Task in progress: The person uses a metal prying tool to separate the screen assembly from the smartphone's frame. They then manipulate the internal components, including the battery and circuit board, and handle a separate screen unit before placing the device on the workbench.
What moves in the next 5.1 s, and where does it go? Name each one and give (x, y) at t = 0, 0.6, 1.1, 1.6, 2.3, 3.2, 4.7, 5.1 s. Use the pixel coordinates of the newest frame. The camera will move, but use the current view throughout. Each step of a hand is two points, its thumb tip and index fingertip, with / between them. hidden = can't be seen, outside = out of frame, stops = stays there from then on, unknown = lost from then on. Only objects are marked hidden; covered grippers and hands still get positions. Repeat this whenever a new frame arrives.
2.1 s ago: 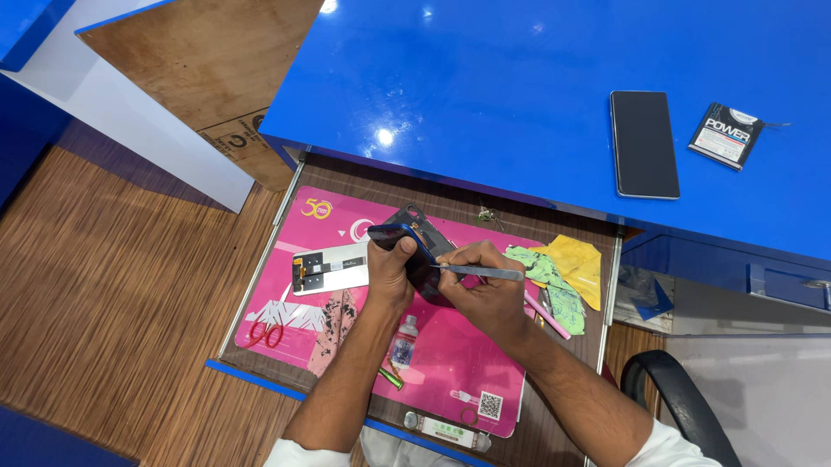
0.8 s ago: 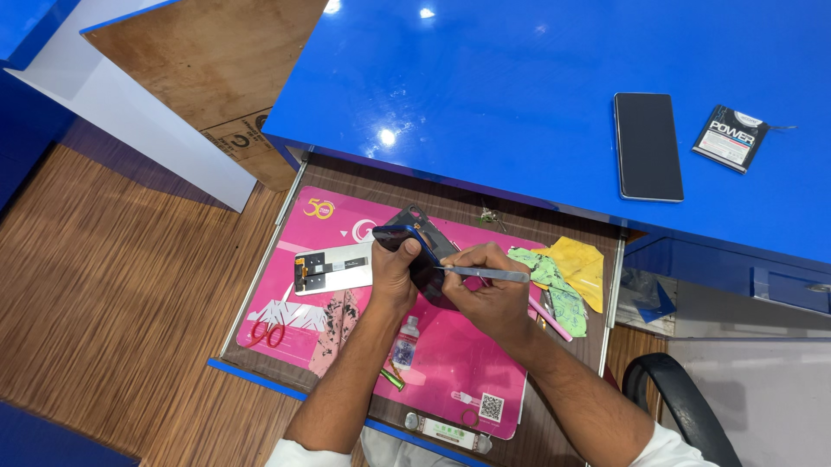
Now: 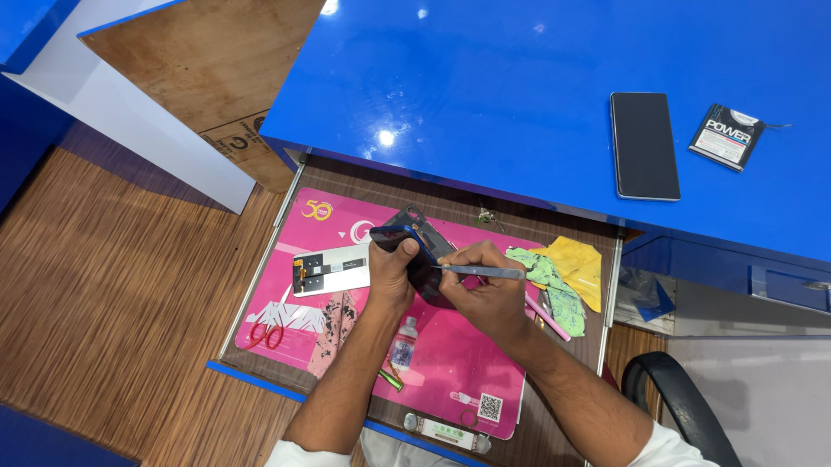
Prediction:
metal tweezers (prying tool): (480, 270) (480, 269) (480, 259) (483, 255) stops
left hand: (411, 243)/(415, 238) (415, 240)/(416, 239) (411, 232)/(416, 230) (395, 223)/(414, 226) (384, 221)/(416, 223) stops

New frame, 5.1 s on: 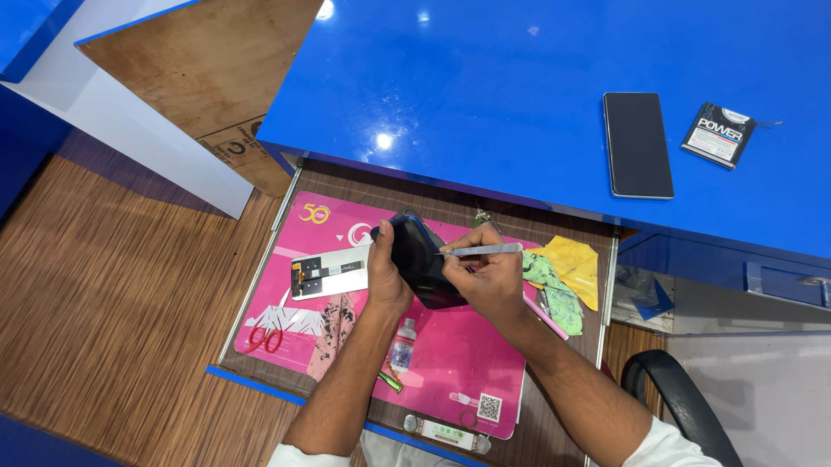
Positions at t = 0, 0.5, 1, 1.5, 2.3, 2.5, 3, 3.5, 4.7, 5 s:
metal tweezers (prying tool): (480, 249) (481, 248) (481, 246) (480, 244) (480, 244) (481, 244) (481, 243) (481, 243) (483, 242) (501, 235)
left hand: (381, 223)/(412, 230) (382, 221)/(412, 229) (395, 221)/(411, 231) (395, 221)/(409, 234) (395, 222)/(410, 234) (396, 221)/(409, 234) (395, 220)/(410, 233) (396, 220)/(411, 228) (401, 222)/(416, 230) (373, 213)/(388, 214)
right hand: (447, 254)/(457, 252) (449, 253)/(456, 251) (449, 253)/(457, 251) (449, 253)/(456, 251) (448, 251)/(457, 249) (448, 252)/(457, 249) (450, 252)/(457, 248) (449, 251)/(458, 248) (450, 250)/(457, 247) (465, 238)/(472, 233)

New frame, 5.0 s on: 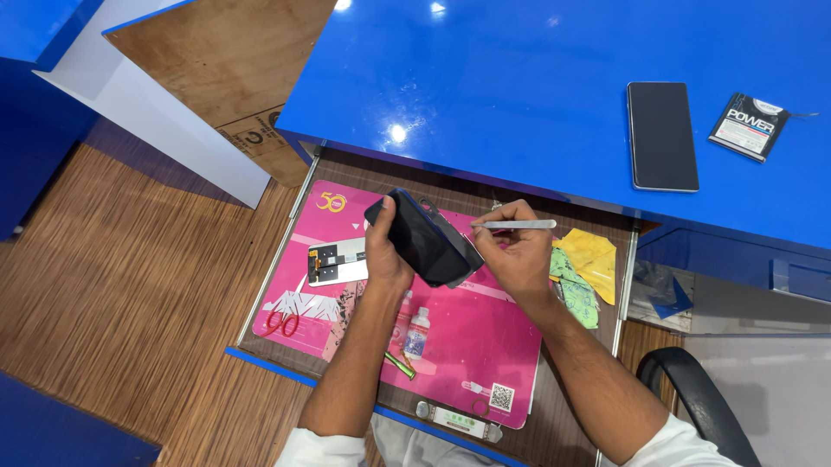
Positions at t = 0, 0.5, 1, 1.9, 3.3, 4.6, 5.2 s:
blue smartphone with open back: (418, 239) (359, 218) (367, 218) (390, 232) (432, 197) stops
metal tweezers (prying tool): (514, 224) (479, 210) (474, 225) (417, 221) stops
left hand: (386, 200)/(401, 202) (311, 196)/(331, 189) (317, 196)/(341, 189) (354, 189)/(370, 194) (427, 191)/(404, 165) (414, 188)/(392, 166) (416, 185)/(389, 162)
right hand: (478, 226)/(486, 222) (479, 242)/(489, 235) (478, 241)/(486, 225) (423, 238)/(434, 212) (438, 217)/(446, 196) stops

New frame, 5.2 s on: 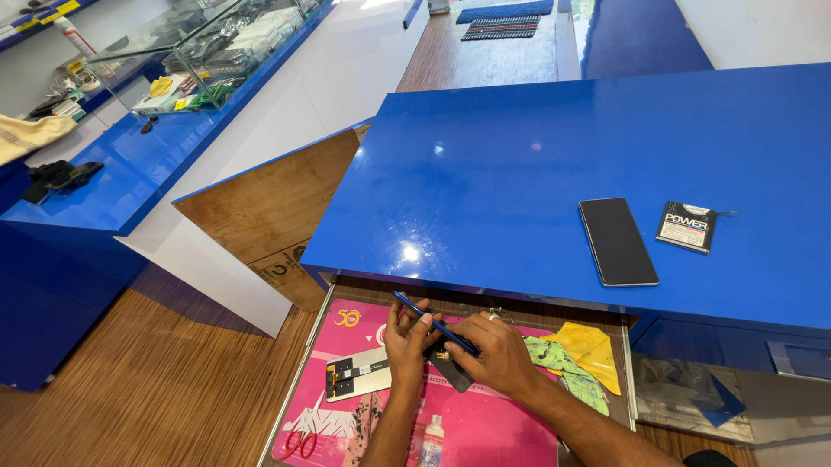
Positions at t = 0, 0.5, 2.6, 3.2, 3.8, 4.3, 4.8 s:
blue smartphone with open back: (435, 324) (435, 332) hidden (415, 361) (420, 380) (404, 383) (389, 386)
metal tweezers (prying tool): (430, 350) (430, 350) (430, 350) (430, 350) (430, 350) (458, 341) (482, 333)

